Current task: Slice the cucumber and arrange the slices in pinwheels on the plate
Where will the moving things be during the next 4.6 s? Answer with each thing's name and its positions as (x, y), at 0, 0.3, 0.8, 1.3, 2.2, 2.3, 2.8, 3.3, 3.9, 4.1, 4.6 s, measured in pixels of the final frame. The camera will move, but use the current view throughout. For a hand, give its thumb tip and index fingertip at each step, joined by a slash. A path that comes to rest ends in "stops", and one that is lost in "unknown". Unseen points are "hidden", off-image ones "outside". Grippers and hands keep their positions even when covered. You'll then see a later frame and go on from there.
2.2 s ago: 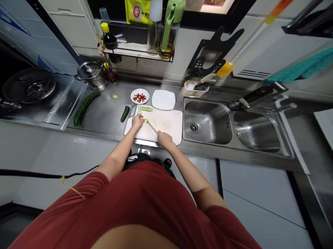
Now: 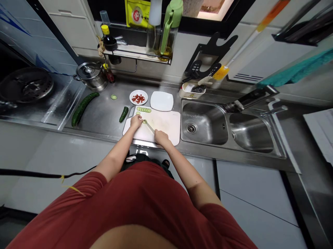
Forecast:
kitchen knife: (150, 128) (151, 128) (153, 130) (151, 128) (153, 131) (153, 130) (154, 132) (167, 128) stops
round cucumber slice: (145, 122) (145, 122) (145, 122) (144, 122) (145, 122) (145, 122) (145, 122) (145, 121) (143, 119) (139, 115) (139, 114)
left hand: (143, 121)/(141, 119) (143, 121)/(141, 119) (143, 121)/(141, 119) (143, 121)/(141, 119) (142, 120)/(142, 119) (141, 120)/(142, 119) (142, 121)/(143, 120) (144, 123)/(144, 121) (141, 119)/(142, 117) (137, 116)/(138, 113) (136, 115)/(138, 114)
right hand: (157, 136)/(155, 134) (158, 136)/(155, 134) (160, 140)/(159, 138) (158, 136)/(156, 135) (161, 140)/(159, 138) (161, 141)/(159, 139) (161, 142)/(160, 140) (168, 138)/(170, 137) stops

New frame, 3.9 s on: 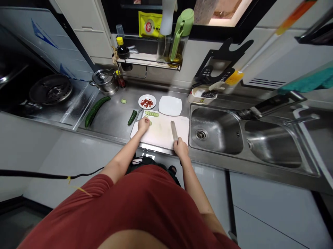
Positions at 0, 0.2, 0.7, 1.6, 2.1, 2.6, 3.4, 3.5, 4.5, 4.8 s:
kitchen knife: (174, 131) (174, 131) (174, 131) (174, 131) (174, 132) (171, 132) (160, 133) stops
round cucumber slice: (150, 123) (147, 119) (147, 118) hidden hidden (146, 118) stops
round cucumber slice: (157, 115) (157, 115) (157, 115) (157, 114) (157, 114) (154, 126) stops
left hand: (149, 123)/(149, 121) (145, 119)/(146, 117) (144, 119)/(145, 117) (157, 115)/(158, 113) (158, 116)/(157, 116) (153, 126)/(152, 126) stops
right hand: (176, 141)/(177, 141) (176, 141)/(177, 141) (176, 141)/(177, 141) (176, 141)/(176, 141) (176, 141)/(176, 141) (174, 141)/(175, 140) (166, 143)/(165, 142) stops

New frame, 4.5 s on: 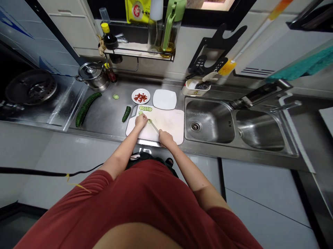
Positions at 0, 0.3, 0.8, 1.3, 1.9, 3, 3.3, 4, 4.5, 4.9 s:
kitchen knife: (155, 127) (156, 128) (157, 130) (155, 127) (155, 128) (157, 130) (160, 130) (168, 125) stops
round cucumber slice: (149, 120) (149, 121) (149, 121) (149, 121) (150, 121) (149, 121) (150, 121) (150, 122) (142, 116) (140, 114)
left hand: (147, 119)/(146, 119) (147, 119)/(146, 119) (147, 119)/(146, 119) (147, 119)/(146, 119) (147, 119)/(146, 119) (147, 119)/(146, 119) (148, 120)/(147, 118) (148, 121)/(149, 121) (139, 117)/(140, 116) (137, 117)/(139, 116)
right hand: (162, 136)/(160, 134) (163, 138)/(161, 136) (164, 139)/(162, 137) (162, 135)/(160, 134) (162, 136)/(160, 134) (164, 140)/(163, 138) (165, 137)/(164, 137) (171, 133)/(172, 131) stops

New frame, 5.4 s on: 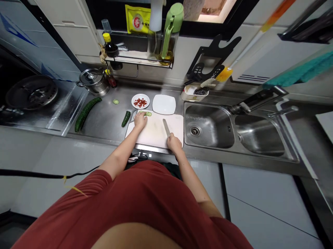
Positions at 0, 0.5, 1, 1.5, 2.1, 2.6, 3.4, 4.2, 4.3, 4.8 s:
kitchen knife: (167, 129) (167, 128) (167, 128) (162, 130) (157, 132) stops
round cucumber slice: (149, 114) (149, 114) (151, 121) (150, 124) stops
left hand: (145, 117)/(146, 114) (149, 115)/(150, 113) (150, 122)/(148, 121) stops
right hand: (170, 138)/(170, 137) (170, 138)/(170, 137) (170, 138)/(170, 137) (167, 139)/(168, 138) (162, 139)/(162, 138) stops

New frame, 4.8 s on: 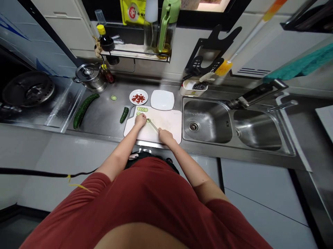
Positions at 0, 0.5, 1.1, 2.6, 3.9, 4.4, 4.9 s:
kitchen knife: (155, 127) (157, 130) (155, 127) (155, 127) (167, 124) stops
right hand: (161, 134)/(159, 132) (164, 139)/(163, 137) (162, 135)/(160, 134) (162, 136)/(160, 133) (170, 133)/(171, 132) stops

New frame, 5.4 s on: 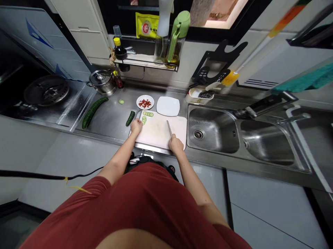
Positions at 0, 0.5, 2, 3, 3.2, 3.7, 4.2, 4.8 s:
kitchen knife: (170, 129) (170, 129) (170, 130) (161, 134) stops
round cucumber slice: (151, 115) (151, 115) (156, 125) stops
left hand: (141, 123)/(141, 122) (149, 116)/(150, 113) (155, 126)/(154, 127) stops
right hand: (172, 139)/(172, 138) (173, 139)/(172, 137) (173, 139)/(172, 137) (166, 143)/(166, 142) stops

